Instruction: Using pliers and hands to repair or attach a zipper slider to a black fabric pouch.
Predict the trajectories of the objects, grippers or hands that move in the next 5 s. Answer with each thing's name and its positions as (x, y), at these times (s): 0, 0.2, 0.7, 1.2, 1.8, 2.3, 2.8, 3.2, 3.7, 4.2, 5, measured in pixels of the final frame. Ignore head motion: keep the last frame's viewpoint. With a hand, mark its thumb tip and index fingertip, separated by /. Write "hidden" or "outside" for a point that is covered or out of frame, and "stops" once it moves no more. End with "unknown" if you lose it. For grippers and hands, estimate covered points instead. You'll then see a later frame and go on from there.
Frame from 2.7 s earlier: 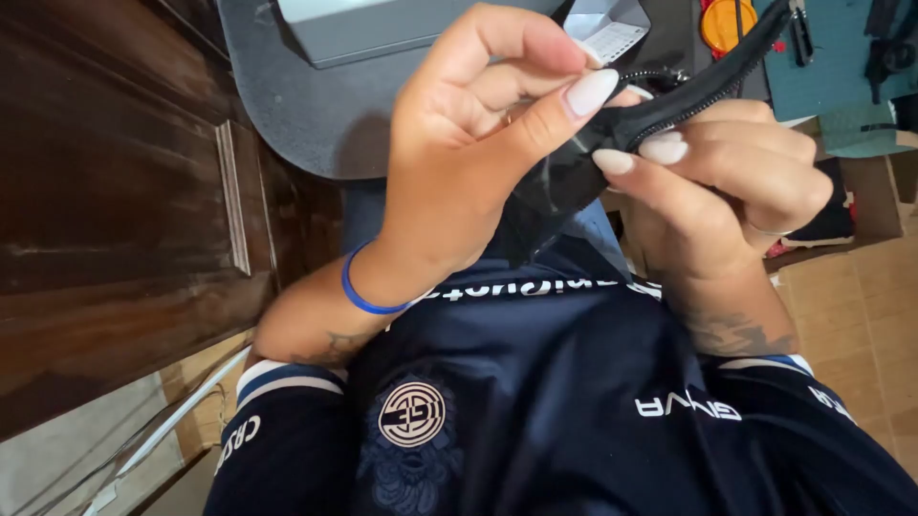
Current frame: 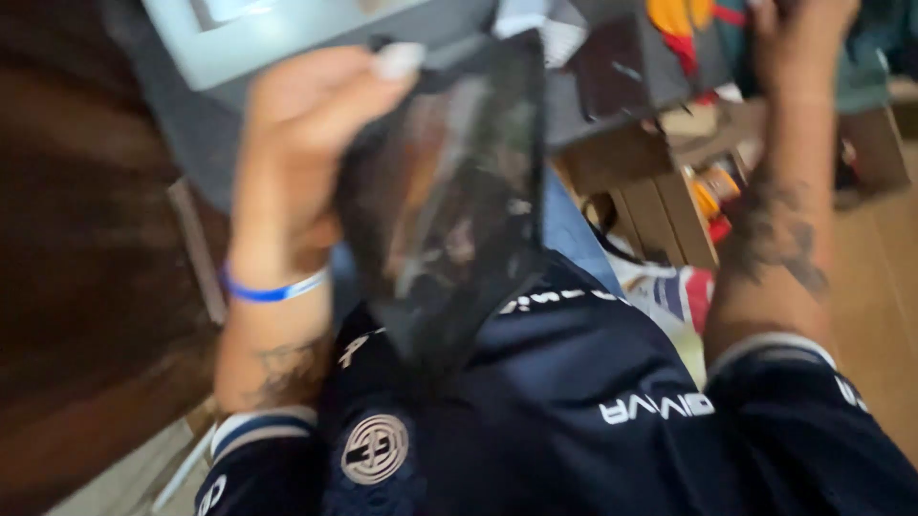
black zippered pouch with clear panel: (448, 201) (474, 199) (499, 229) (506, 251) (514, 266) (527, 279) (531, 269) (529, 241) (445, 210) (470, 210) (499, 218)
black-handled thread snips: hidden outside (764, 31) (709, 188) (691, 177) (678, 189) (663, 166) (647, 159) hidden hidden (757, 13)
left hand: (408, 66)/(379, 105) (467, 67)/(459, 106) (544, 87)/(509, 155) (556, 94)/(501, 174) (575, 118)/(519, 190) (567, 135)/(510, 199) (565, 113)/(509, 184) (538, 96)/(514, 145) (408, 65)/(391, 112) (461, 74)/(446, 117) (532, 77)/(495, 142)

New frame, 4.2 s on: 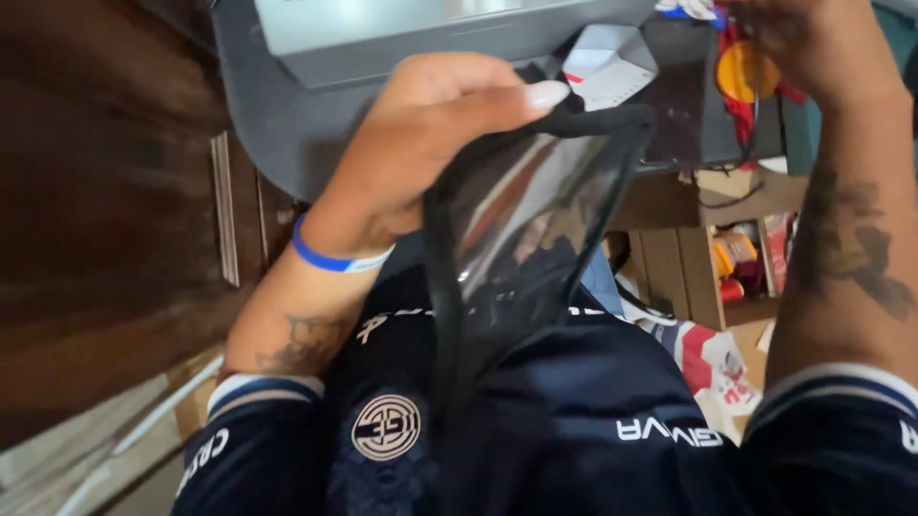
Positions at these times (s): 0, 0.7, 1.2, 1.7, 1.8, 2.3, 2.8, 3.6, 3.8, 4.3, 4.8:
black zippered pouch with clear panel: (524, 229) (558, 245) (581, 316) (599, 322) (599, 319) (605, 317) (599, 316) (593, 321) (585, 321) (595, 363) (588, 357)
yellow-handled seam ripper: hidden (870, 130) (737, 256) (746, 257) (744, 261) (752, 249) (745, 252) (725, 238) (711, 238) (720, 274) (691, 264)
left hand: (546, 96)/(519, 134) (627, 117)/(570, 171) (690, 198)/(599, 254) (713, 209)/(635, 252) (712, 206)/(632, 252) (718, 203)/(641, 249) (727, 204)/(643, 251) (706, 215)/(667, 239) (686, 215)/(647, 241) (692, 257)/(643, 281) (665, 247)/(640, 272)
right hand: (760, 21)/(769, 19) (913, 139)/(857, 126) (714, 254)/(767, 244) (727, 260)/(778, 263) (716, 264)/(775, 250) (749, 237)/(787, 270) (727, 221)/(766, 266) (699, 233)/(742, 256) (685, 236)/(728, 258) (726, 282)/(740, 290) (694, 274)/(713, 266)

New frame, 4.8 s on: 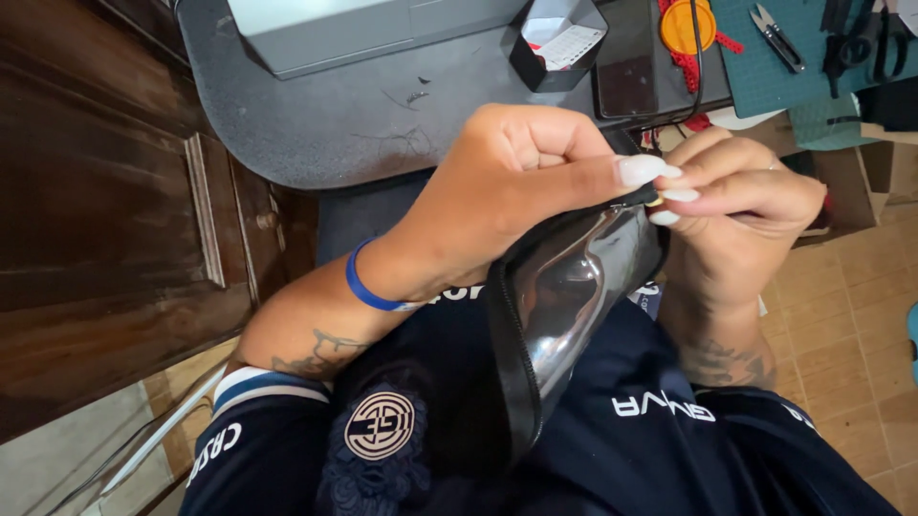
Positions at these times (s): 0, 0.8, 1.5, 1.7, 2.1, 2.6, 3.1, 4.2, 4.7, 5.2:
black zippered pouch with clear panel: (571, 287) (557, 279) (579, 265) (587, 263) (600, 269) (597, 273) (590, 277) (573, 272) (563, 274) (580, 258)
yellow-handled seam ripper: (656, 201) (634, 189) (717, 204) (727, 201) (738, 208) (727, 201) (701, 205) (665, 199) (648, 192) (808, 127)
left hand: (626, 170)/(608, 199) (618, 152)/(592, 185) (668, 114)/(597, 173) (677, 115)/(615, 180) (698, 134)/(618, 190) (698, 143)/(631, 194) (677, 156)/(643, 197) (654, 142)/(603, 189) (639, 149)/(605, 191) (669, 101)/(622, 154)
right hand: (660, 209)/(676, 200) (629, 194)/(651, 194) (712, 197)/(746, 216) (733, 201)/(751, 212) (758, 187)/(755, 221) (732, 202)/(749, 211) (702, 205)/(716, 215) (668, 192)/(683, 207) (648, 205)/(666, 205) (816, 143)/(824, 128)

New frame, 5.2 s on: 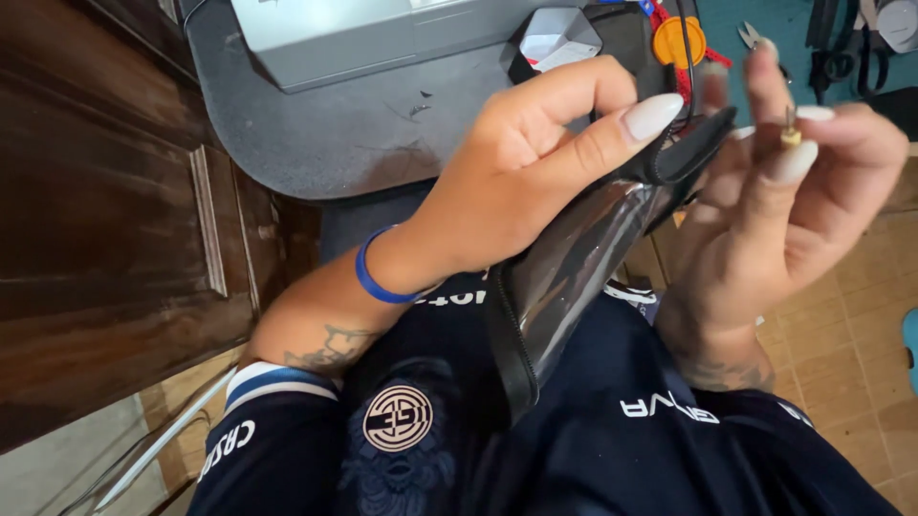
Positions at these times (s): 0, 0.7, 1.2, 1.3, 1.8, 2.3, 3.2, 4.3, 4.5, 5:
black zippered pouch with clear panel: (577, 261) (618, 238) (602, 220) (594, 219) (604, 241) (603, 242) (604, 276) (611, 282) (613, 276) (599, 237)
yellow-handled seam ripper: (790, 136) (817, 86) (785, 113) (770, 119) (699, 213) (710, 204) (695, 202) (694, 207) (683, 194) (775, 86)
left hand: (657, 111)/(615, 161) (701, 169)/(724, 110) (706, 108)/(696, 147) (714, 110)/(700, 147) (721, 129)/(698, 186) (721, 131)/(698, 184) (726, 121)/(721, 193) (726, 133)/(732, 196) (711, 130)/(731, 179) (688, 148)/(691, 141)
right hand: (798, 151)/(805, 137) (827, 108)/(837, 101) (797, 124)/(808, 110) (778, 135)/(794, 121) (738, 173)/(718, 210) (750, 175)/(721, 208) (706, 190)/(712, 220) (700, 183)/(711, 218) (691, 174)/(695, 209) (815, 86)/(773, 83)

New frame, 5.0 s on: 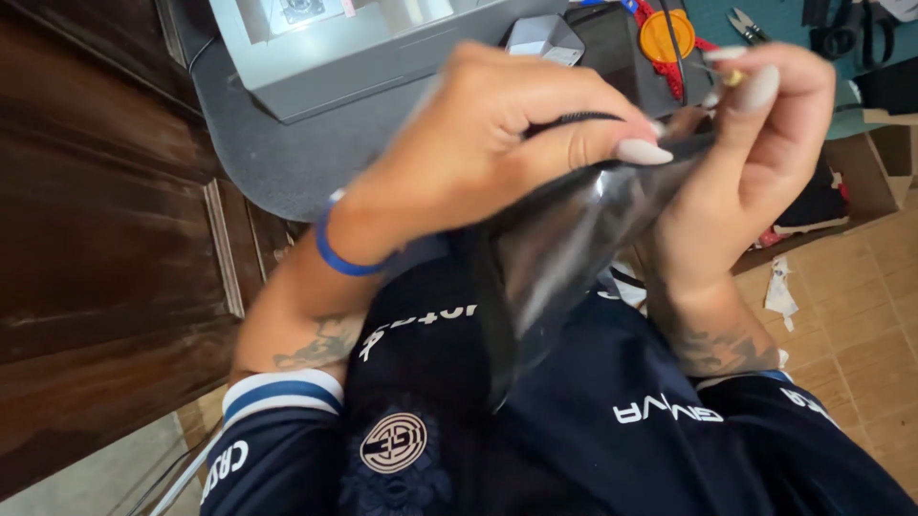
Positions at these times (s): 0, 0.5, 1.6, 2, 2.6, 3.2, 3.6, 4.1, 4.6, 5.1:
black zippered pouch with clear panel: (571, 241) (589, 222) (583, 240) (572, 247) (567, 258) (568, 269) (564, 273) (567, 258) (557, 255) (548, 242)
yellow-handled seam ripper: (733, 77) (743, 63) (698, 203) (694, 200) (675, 194) (672, 196) (654, 195) (734, 176) (718, 90) (687, 37)
left hand: (640, 149)/(648, 140) (690, 110)/(686, 117) (713, 131)/(602, 156) (721, 121)/(607, 162) (680, 123)/(634, 175) (665, 134)/(630, 180) (654, 130)/(630, 177) (632, 115)/(629, 148) (622, 121)/(616, 135) (654, 117)/(581, 144)
right hand: (769, 76)/(734, 75) (772, 59)/(754, 50) (745, 178)/(709, 214) (706, 179)/(711, 217) (677, 177)/(693, 212) (672, 182)/(687, 218) (645, 181)/(667, 210) (748, 189)/(764, 184) (734, 101)/(754, 107) (702, 39)/(709, 46)

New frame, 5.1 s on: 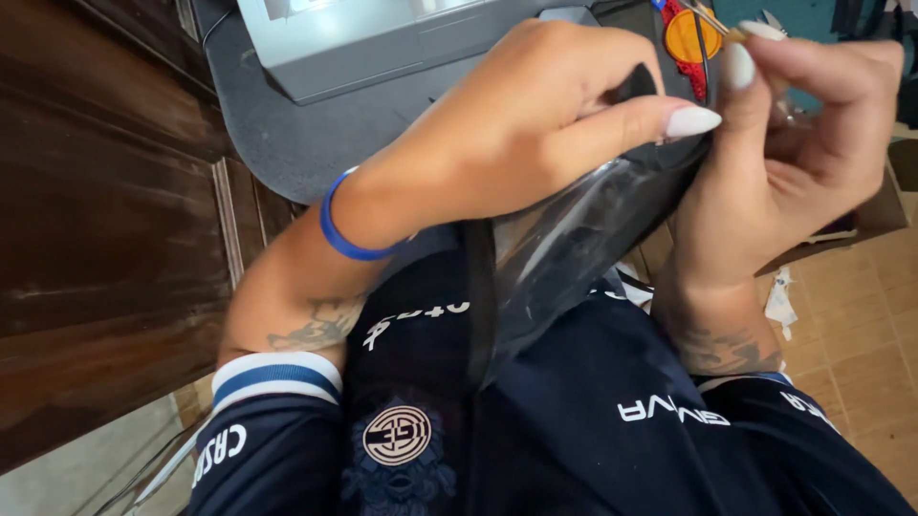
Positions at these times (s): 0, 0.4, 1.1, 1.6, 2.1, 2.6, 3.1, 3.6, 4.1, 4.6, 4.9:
black zippered pouch with clear panel: (574, 241) (562, 252) (563, 253) (566, 256) (556, 262) (545, 272) (547, 274) (547, 276) (557, 239) (564, 206) (546, 197)
yellow-handled seam ripper: (734, 36) (684, 204) (691, 206) (694, 209) (663, 191) (631, 188) (610, 184) (607, 180) (659, 70) (669, 44) (658, 19)
left hand: (701, 117)/(617, 142) (691, 118)/(566, 139) (708, 125)/(551, 124) (704, 129)/(553, 129) (697, 115)/(582, 157) (647, 126)/(629, 181) (619, 128)/(588, 187) (611, 129)/(595, 177) (582, 85)/(566, 120) (613, 62)/(593, 86) (590, 105)/(591, 72)
right hand: (751, 39)/(756, 47) (692, 178)/(701, 212) (698, 193)/(695, 218) (710, 208)/(702, 222) (650, 186)/(678, 208) (622, 199)/(652, 197) (611, 196)/(634, 179) (609, 181)/(634, 181) (670, 72)/(670, 70) (682, 42)/(686, 41) (678, 22)/(671, 26)

